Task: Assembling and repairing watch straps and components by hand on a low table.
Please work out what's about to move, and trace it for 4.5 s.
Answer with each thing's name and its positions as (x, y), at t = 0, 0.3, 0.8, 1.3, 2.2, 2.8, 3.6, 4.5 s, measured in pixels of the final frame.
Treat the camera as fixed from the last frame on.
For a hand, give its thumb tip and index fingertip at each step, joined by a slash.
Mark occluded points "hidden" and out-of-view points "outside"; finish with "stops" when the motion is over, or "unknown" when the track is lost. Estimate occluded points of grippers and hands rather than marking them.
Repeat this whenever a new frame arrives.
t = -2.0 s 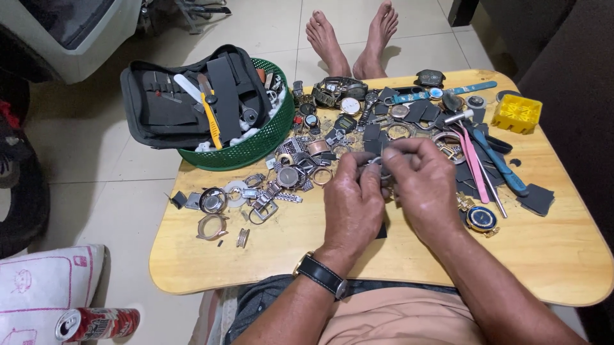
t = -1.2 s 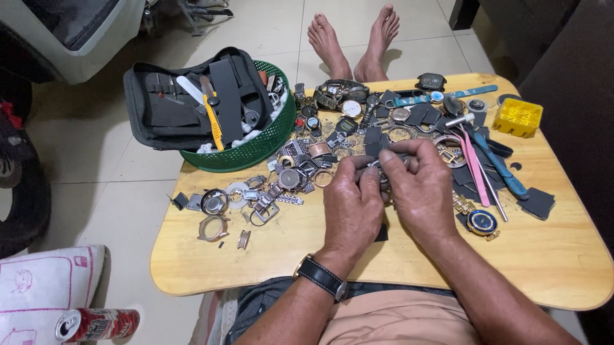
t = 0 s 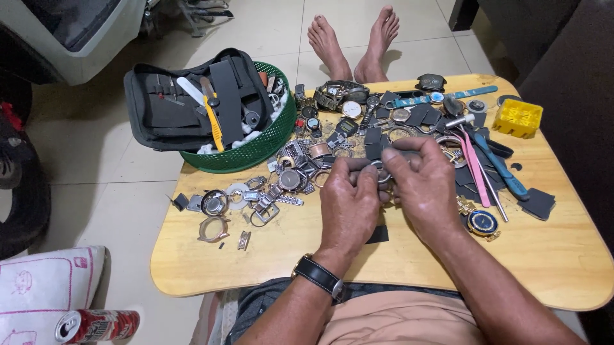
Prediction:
right hand: (391, 155)/(398, 144) (392, 153)/(399, 142) (385, 155)/(391, 145) (386, 154)/(393, 146) (385, 156)/(387, 149) (394, 151)/(400, 142) (377, 162)/(387, 150) (395, 156)/(398, 147)

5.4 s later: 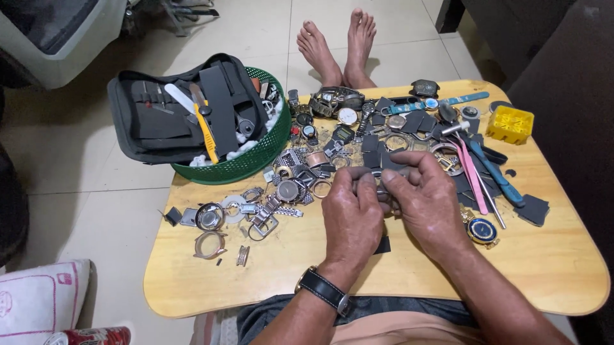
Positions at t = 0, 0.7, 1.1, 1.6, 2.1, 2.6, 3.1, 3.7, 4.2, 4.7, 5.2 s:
silver round watch case: (380, 185) (383, 187) (388, 190) (382, 186) (390, 191) (388, 194) (392, 199) (388, 195) (382, 190) (386, 190) (378, 186)
left hand: (367, 178)/(373, 175) (370, 182)/(381, 176) (373, 182)/(383, 180) (368, 183)/(374, 179) (372, 187)/(379, 179) (377, 186)/(388, 186) (379, 188)/(388, 181) (376, 186)/(386, 183) (368, 184)/(374, 179) (372, 184)/(376, 181) (364, 181)/(369, 174)
right hand: (387, 176)/(396, 158) (396, 173)/(400, 160) (396, 170)/(402, 161) (389, 178)/(396, 162) (403, 168)/(409, 157) (391, 172)/(397, 158) (392, 166)/(396, 160) (393, 172)/(401, 162) (386, 181)/(394, 165) (397, 171)/(399, 161) (385, 180)/(393, 163)

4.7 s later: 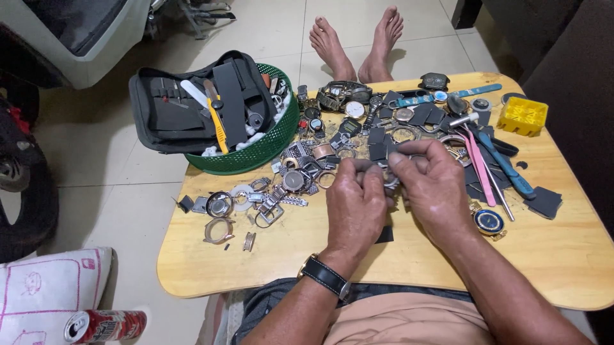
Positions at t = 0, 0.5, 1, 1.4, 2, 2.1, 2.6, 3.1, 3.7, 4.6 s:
left hand: (373, 171)/(377, 168) (365, 168)/(370, 161) (370, 170)/(375, 166) (367, 173)/(370, 164) (372, 176)/(384, 170) (369, 174)/(382, 170) (373, 175)/(384, 170) (373, 172)/(383, 169) (372, 171)/(377, 162) (372, 179)/(372, 157)
right hand: (398, 157)/(402, 148) (387, 167)/(395, 150) (398, 160)/(404, 148) (395, 159)/(399, 149) (390, 158)/(397, 150) (392, 163)/(396, 151) (394, 161)/(399, 150) (387, 166)/(389, 158) (387, 162)/(394, 157) (386, 162)/(392, 151)

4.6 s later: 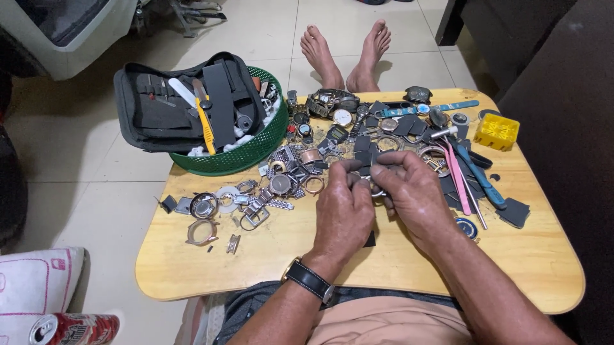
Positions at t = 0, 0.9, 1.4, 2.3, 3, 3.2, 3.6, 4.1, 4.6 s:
left hand: (359, 184)/(359, 162) (362, 185)/(363, 167) (365, 184)/(369, 171) (361, 180)/(363, 163) (362, 180)/(370, 175) (361, 178)/(367, 170) stops

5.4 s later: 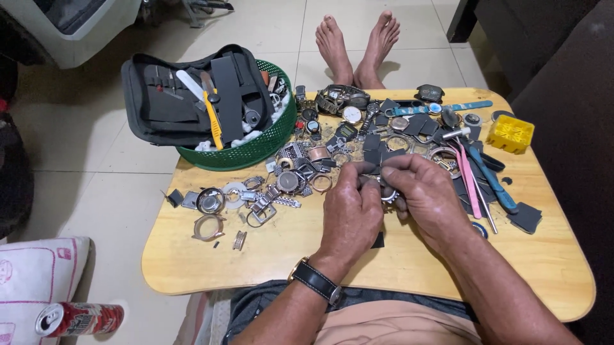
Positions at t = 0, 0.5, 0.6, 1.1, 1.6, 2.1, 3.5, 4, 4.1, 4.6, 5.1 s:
silver round watch case: (387, 192) (388, 195) (388, 195) (388, 197) (385, 195) (383, 196) (385, 194) (378, 187) stops
left hand: (366, 184)/(373, 169) (373, 186)/(377, 168) (371, 185)/(375, 167) (376, 189)/(375, 172) (373, 189)/(372, 173) (370, 189)/(368, 172) (374, 192)/(377, 188) (368, 184)/(373, 179) (363, 178)/(369, 174) (362, 178)/(365, 174) (363, 177)/(372, 172)

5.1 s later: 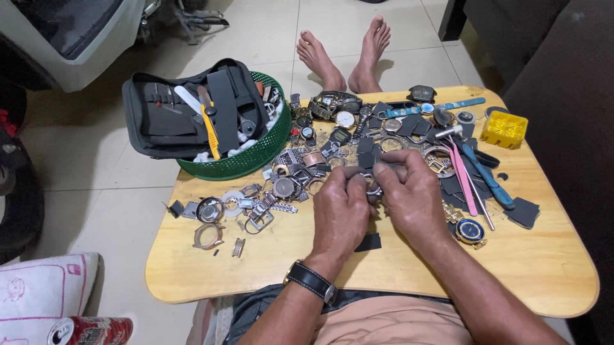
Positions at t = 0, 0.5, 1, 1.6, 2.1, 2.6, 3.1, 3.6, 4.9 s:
silver round watch case: (371, 186) (362, 179) (366, 181) (363, 183) (367, 187) (358, 180) (368, 187) stops
left hand: (356, 179)/(366, 174) (349, 176)/(354, 173) (355, 182)/(362, 172) (350, 182)/(360, 175) (352, 184)/(363, 175) (347, 180)/(352, 171) (360, 183)/(366, 174) (356, 182)/(361, 173) (361, 184)/(363, 178)

